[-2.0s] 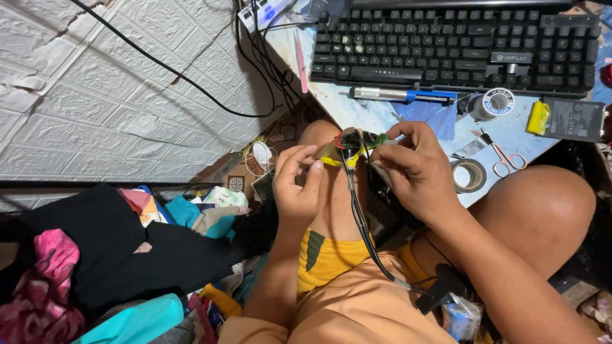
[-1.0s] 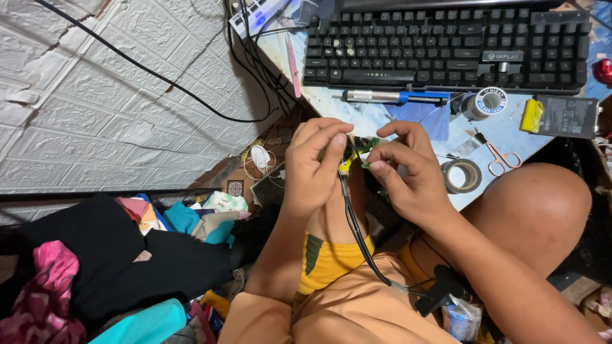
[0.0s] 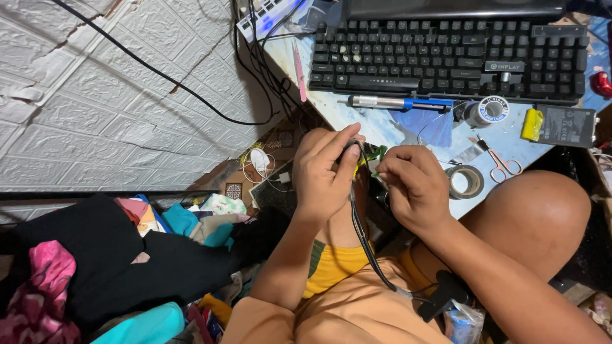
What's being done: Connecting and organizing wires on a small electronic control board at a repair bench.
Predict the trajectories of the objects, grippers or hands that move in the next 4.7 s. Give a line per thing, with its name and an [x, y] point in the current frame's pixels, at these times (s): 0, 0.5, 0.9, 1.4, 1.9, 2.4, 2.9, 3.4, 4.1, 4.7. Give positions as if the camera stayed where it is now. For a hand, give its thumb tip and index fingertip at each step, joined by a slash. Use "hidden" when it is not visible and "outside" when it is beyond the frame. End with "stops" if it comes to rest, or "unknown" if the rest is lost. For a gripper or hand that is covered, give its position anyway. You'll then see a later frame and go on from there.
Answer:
left hand: [356, 147]/[357, 123] [354, 145]/[356, 122] [357, 145]/[360, 121] [359, 145]/[361, 122] [357, 146]/[358, 121] [356, 147]/[356, 123] [353, 147]/[354, 122] [371, 149]/[354, 123] [355, 145]/[349, 132] [357, 144]/[348, 133]
right hand: [384, 166]/[378, 168] [379, 153]/[378, 157] [385, 137]/[380, 141] [374, 134]/[368, 137] [368, 131]/[365, 135] [367, 131]/[363, 133] stops

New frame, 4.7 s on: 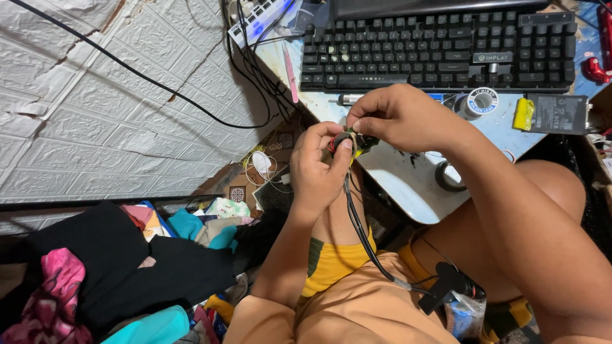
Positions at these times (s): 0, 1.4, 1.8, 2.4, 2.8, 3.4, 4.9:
left hand: [347, 141]/[339, 130] [345, 139]/[346, 127] [346, 137]/[349, 130] [348, 140]/[348, 131] [344, 141]/[345, 132] [344, 138]/[343, 135] [338, 130]/[346, 129]
right hand: [356, 125]/[350, 129] [349, 128]/[350, 129] [350, 127]/[347, 113] [356, 132]/[346, 116] [362, 140]/[349, 125] [361, 145]/[352, 129] [350, 136]/[351, 133]

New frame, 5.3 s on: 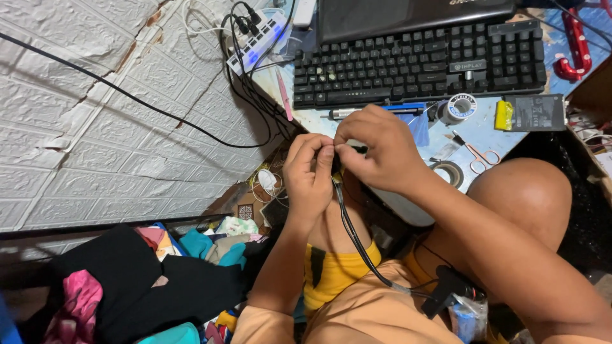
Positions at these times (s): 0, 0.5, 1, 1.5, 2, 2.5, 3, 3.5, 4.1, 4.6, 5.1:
small LED circuit board with wires: [338, 162] [345, 159] [349, 158] [350, 160] [341, 171] [343, 200] [335, 206] [313, 219] [323, 210] [339, 208] [345, 208]
black cable: [355, 240] [358, 240] [360, 243] [361, 246] [350, 257] [345, 291] [332, 289] hidden hidden hidden hidden
left hand: [326, 143]/[332, 142] [332, 143]/[337, 141] [339, 146]/[340, 141] [337, 148]/[334, 140] [326, 166]/[328, 151] [318, 205]/[324, 195] [311, 221]/[314, 226] [279, 246]/[291, 261] [294, 240]/[297, 234] [309, 226]/[319, 229] [321, 230]/[325, 217]
right hand: [337, 145]/[340, 148] [345, 137]/[339, 139] [347, 140]/[344, 136] [346, 144]/[341, 137] [372, 157]/[369, 149] [345, 217]/[333, 175] [337, 226]/[335, 186] [318, 228]/[309, 209] [318, 228]/[323, 205] [338, 222]/[342, 201] [346, 223]/[346, 205]

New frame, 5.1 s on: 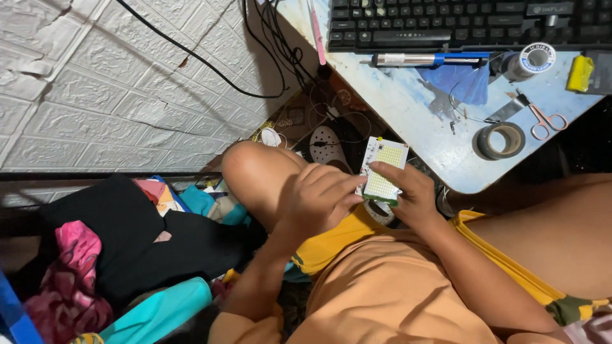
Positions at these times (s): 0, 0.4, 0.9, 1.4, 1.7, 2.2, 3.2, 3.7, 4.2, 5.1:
left hand: [361, 192]/[368, 177] [365, 196]/[360, 178] [362, 192]/[363, 191] [362, 195]/[366, 197] [359, 195]/[365, 196] [352, 184]/[365, 188] [365, 196]/[359, 190] [365, 195]/[362, 186] [364, 194]/[365, 185] [372, 189]/[365, 181]
right hand: [375, 187]/[378, 167] [375, 185]/[378, 166] [372, 184]/[375, 164] [373, 183]/[373, 165] [376, 183]/[376, 165] [372, 184]/[374, 163] [374, 181]/[365, 163] stops

